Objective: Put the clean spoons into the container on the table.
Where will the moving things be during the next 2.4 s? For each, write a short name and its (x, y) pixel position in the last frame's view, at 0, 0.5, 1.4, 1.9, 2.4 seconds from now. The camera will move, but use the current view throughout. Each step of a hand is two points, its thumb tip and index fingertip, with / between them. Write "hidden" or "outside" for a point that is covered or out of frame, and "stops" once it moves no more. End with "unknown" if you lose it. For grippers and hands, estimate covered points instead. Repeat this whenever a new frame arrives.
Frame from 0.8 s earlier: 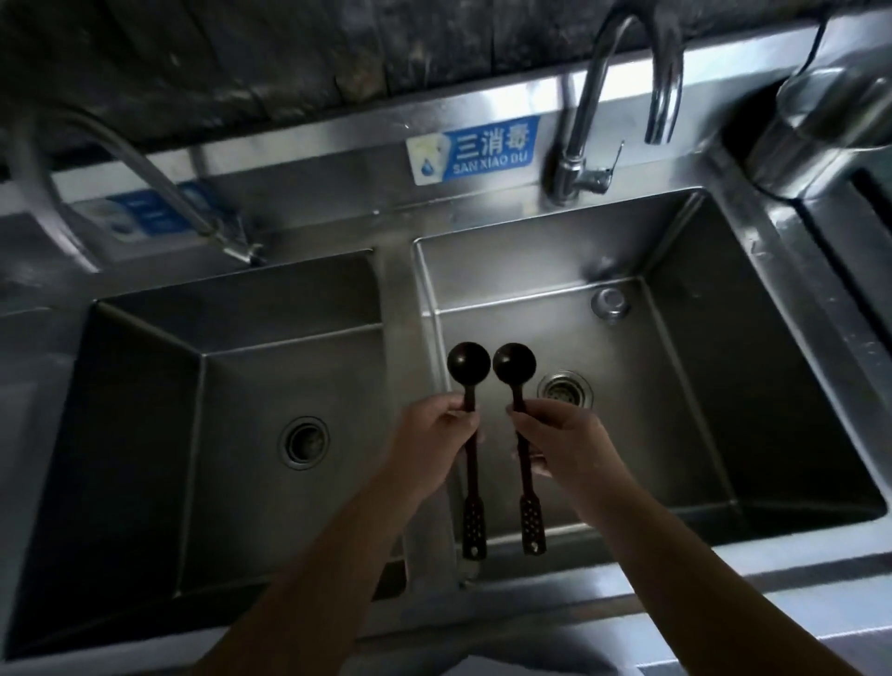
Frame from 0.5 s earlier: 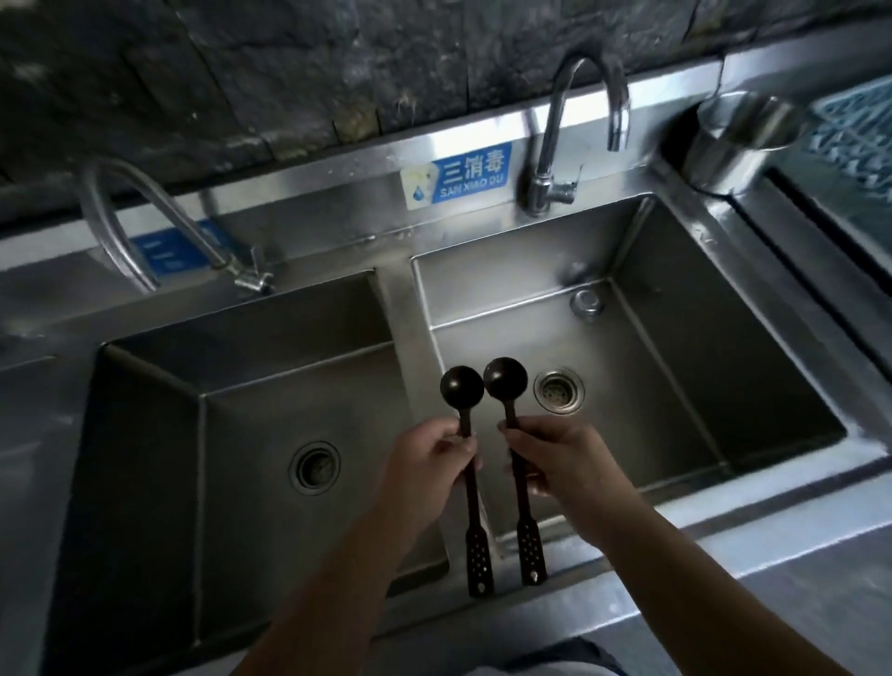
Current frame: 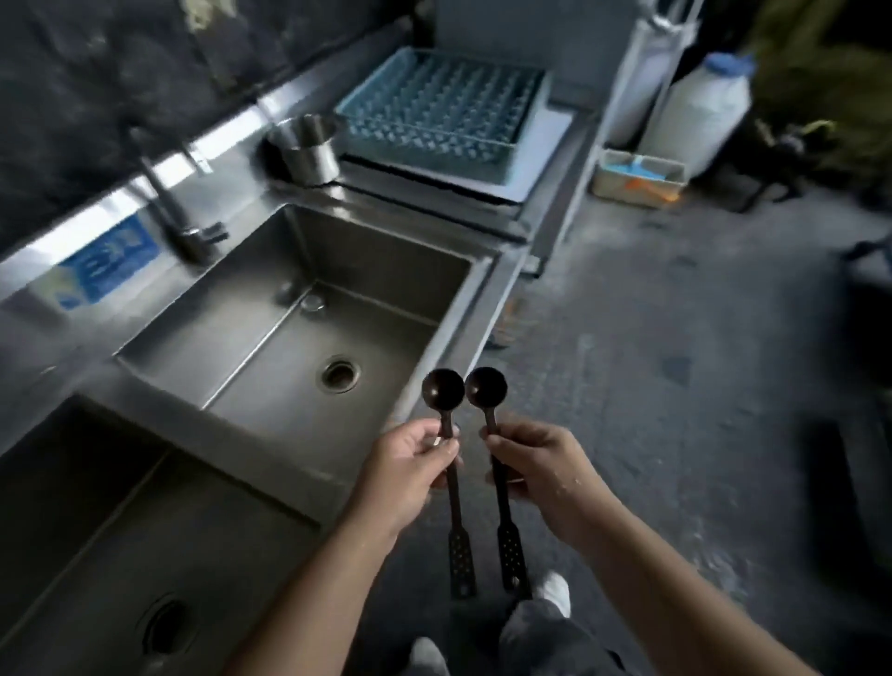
dark brown long-handled spoon: (452, 481) outside hidden hidden hidden
dark brown long-handled spoon: (499, 478) outside hidden hidden hidden
left hand: (456, 443)/(465, 436) outside unknown
right hand: (486, 442)/(474, 443) outside unknown

